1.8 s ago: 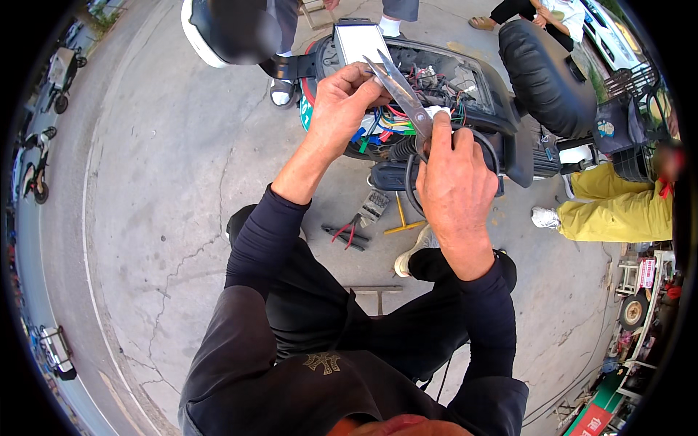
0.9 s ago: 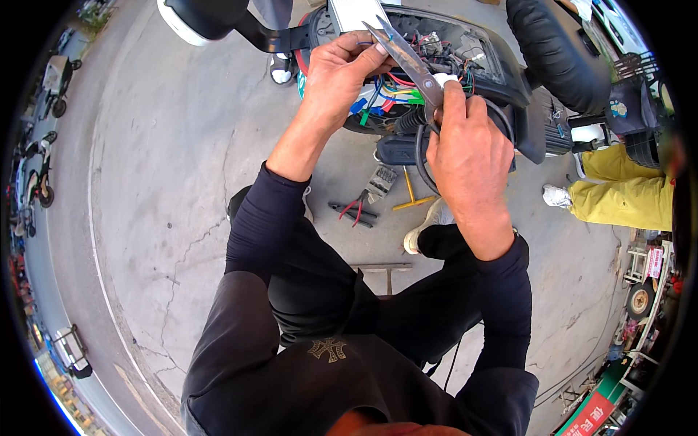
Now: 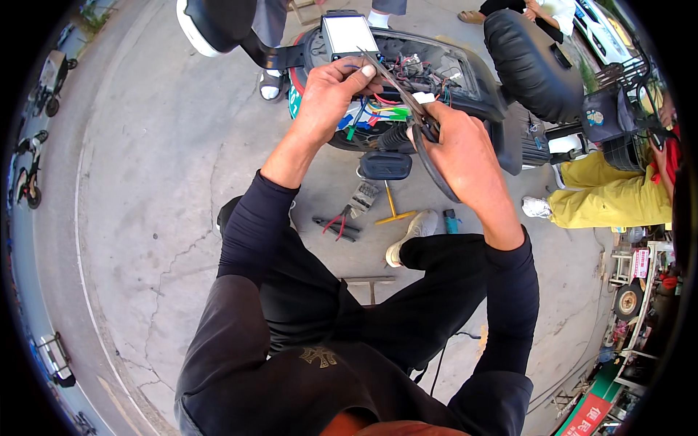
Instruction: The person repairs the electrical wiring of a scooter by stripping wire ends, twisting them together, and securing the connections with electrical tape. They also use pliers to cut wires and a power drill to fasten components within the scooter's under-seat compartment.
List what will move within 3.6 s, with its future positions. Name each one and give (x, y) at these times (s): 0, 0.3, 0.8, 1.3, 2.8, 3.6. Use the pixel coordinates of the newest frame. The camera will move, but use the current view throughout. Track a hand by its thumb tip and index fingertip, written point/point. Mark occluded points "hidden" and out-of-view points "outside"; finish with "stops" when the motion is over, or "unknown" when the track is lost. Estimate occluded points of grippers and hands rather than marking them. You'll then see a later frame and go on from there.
large black-handled scissors: (419, 116) (438, 107) (487, 104) (430, 135) (425, 109) (396, 107)
bundle of thin scooter wires: (371, 70) (377, 73) (370, 70) (366, 83) (379, 81) (347, 80)
left hand: (370, 68)/(379, 71) (373, 71)/(382, 73) (370, 68)/(370, 61) (357, 77)/(363, 69) (378, 80)/(384, 78) (351, 74)/(358, 69)
right hand: (421, 133)/(428, 120) (441, 107)/(445, 108) (467, 124)/(472, 113) (425, 156)/(443, 134) (429, 125)/(438, 96) (413, 130)/(424, 98)

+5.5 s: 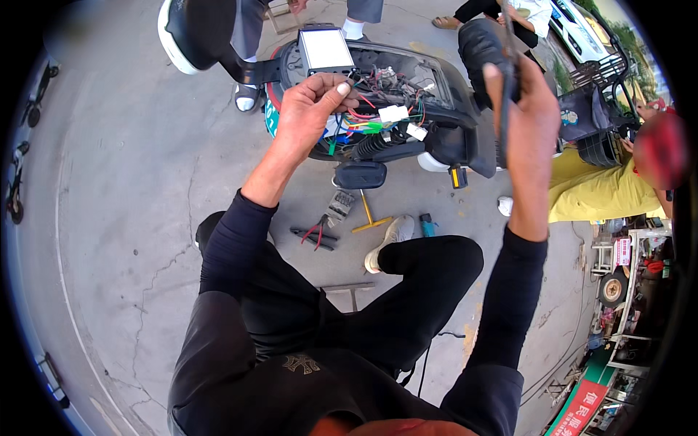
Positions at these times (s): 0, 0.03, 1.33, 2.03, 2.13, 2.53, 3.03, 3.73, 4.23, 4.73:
bundle of thin scooter wires: (347, 87) (340, 86) (335, 85) (325, 94) (317, 92) (317, 91) (317, 88) (317, 81) (316, 85) (324, 88)
left hand: (341, 87)/(345, 84) (337, 86)/(341, 83) (335, 84)/(336, 85) (328, 93)/(328, 91) (316, 92)/(316, 90) (313, 91)/(313, 90) (309, 86)/(310, 86) (308, 83)/(305, 79) (306, 86)/(304, 83) (307, 89)/(305, 82)
right hand: (466, 81)/(480, 69) (486, 83)/(500, 69) (586, 296)/(572, 149) (384, 83)/(390, 71) (353, 85)/(356, 76) (337, 84)/(339, 86) (337, 85)/(344, 84) (332, 85)/(341, 82) (331, 84)/(338, 82) (336, 87)/(340, 81)

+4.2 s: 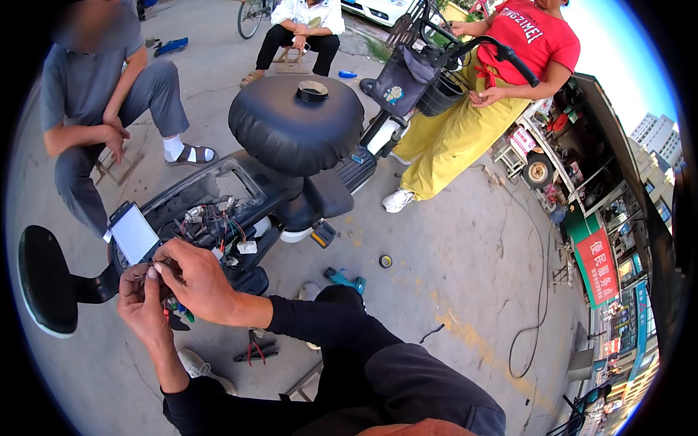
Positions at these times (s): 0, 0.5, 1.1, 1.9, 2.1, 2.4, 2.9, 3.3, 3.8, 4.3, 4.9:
bundle of thin scooter wires: (154, 267) (161, 266) (167, 259) (171, 259) (167, 261) (169, 258) (147, 268) (168, 261) (162, 256) (149, 268) (149, 277)
left hand: (149, 268)/(147, 265) (152, 270)/(147, 263) (164, 264)/(156, 255) (170, 265)/(164, 255) (167, 266)/(163, 257) (156, 264)/(157, 258) (127, 271)/(136, 263) (169, 266)/(161, 256) (158, 259)/(163, 252) (144, 271)/(148, 267) (143, 276)/(148, 275)
right hand: (161, 264)/(164, 259) (166, 265)/(165, 258) (171, 255)/(171, 251) (174, 254)/(176, 250) (171, 261)/(174, 256) (173, 256)/(178, 251) (167, 257)/(172, 251) (170, 256)/(173, 252) (166, 264)/(164, 254) (161, 270)/(158, 266) (167, 280)/(163, 272)

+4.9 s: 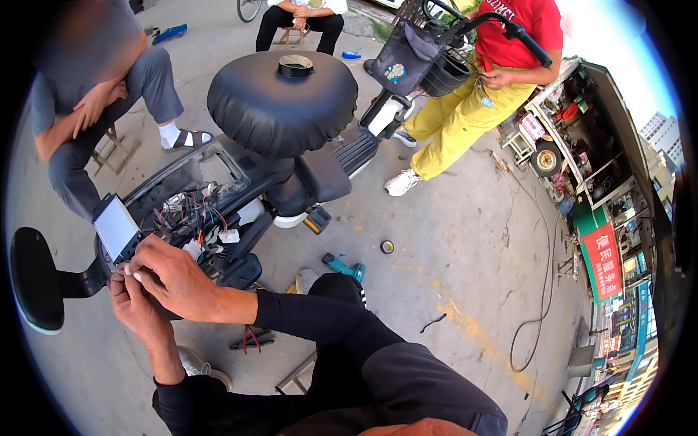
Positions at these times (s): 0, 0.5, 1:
left hand: (126, 270)/(131, 268) (131, 262)/(135, 255) (139, 260)/(143, 262)

